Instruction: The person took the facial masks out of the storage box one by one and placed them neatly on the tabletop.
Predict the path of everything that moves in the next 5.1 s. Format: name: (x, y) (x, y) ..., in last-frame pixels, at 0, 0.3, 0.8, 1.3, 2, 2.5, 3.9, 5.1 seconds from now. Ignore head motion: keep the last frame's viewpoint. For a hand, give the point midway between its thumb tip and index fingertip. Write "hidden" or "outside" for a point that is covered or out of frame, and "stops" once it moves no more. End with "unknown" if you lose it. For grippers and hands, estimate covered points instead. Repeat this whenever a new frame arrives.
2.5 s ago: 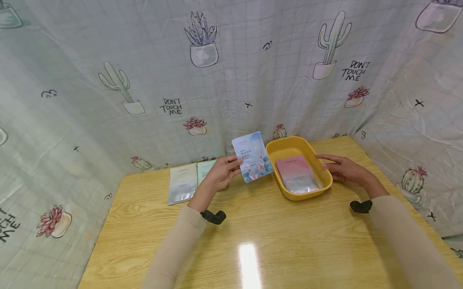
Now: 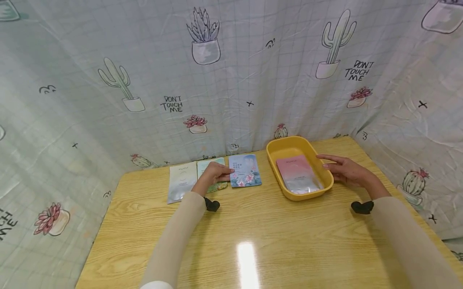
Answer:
left hand: (231, 170) (232, 170) (231, 169) (229, 169) (228, 169) (225, 165) (290, 152) (298, 158)

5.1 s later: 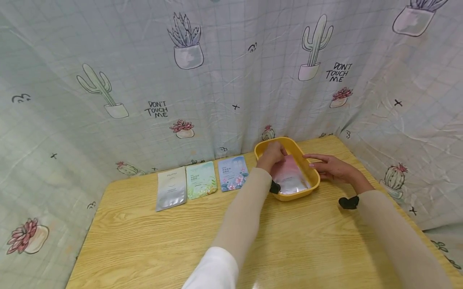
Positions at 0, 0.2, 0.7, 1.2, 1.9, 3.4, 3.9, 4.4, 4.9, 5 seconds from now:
pink and silver facial mask packet: (290, 175) (290, 175) (287, 174) (288, 172) (292, 170) (297, 168) (297, 167) (297, 164) (286, 159) (283, 158)
left hand: (285, 159) (285, 158) (282, 155) (289, 151) (287, 160) (286, 173) (288, 171) (286, 167) (273, 160) (270, 160)

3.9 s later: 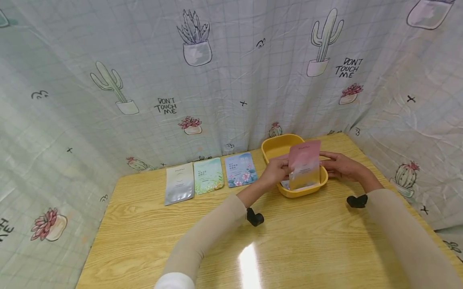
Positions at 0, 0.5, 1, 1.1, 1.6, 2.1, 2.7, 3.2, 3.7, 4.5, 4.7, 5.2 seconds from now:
pink and silver facial mask packet: (305, 165) (305, 161) (293, 156) (290, 155) (274, 152) (253, 151) (234, 157) (208, 163) (185, 174) (177, 228) stops
left hand: (295, 169) (293, 164) (281, 157) (277, 157) (260, 157) (238, 157) (220, 158) (196, 167) (170, 177) (167, 226) (166, 229) (162, 231)

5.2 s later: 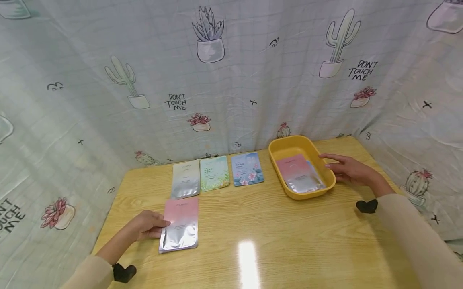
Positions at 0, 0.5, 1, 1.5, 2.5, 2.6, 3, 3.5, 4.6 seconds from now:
left hand: (168, 225) (162, 224) (159, 224) (172, 209) (289, 164) (294, 161) (300, 155) (296, 157) (303, 168)

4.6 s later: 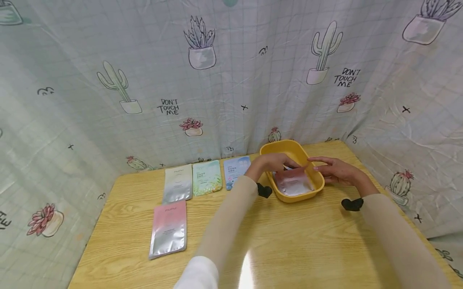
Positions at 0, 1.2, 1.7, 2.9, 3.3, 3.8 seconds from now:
pink and silver facial mask packet: (293, 181) (295, 174) (298, 171) (280, 158) (256, 156) (235, 163)
left hand: (293, 170) (281, 159) (290, 166) (269, 152) (246, 151) (219, 162)

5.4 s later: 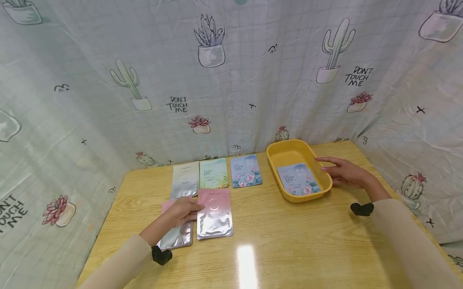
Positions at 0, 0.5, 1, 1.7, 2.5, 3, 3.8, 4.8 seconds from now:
left hand: (202, 209) (201, 206) (199, 203) (194, 203) (196, 202) (193, 198) (262, 162) (290, 164)

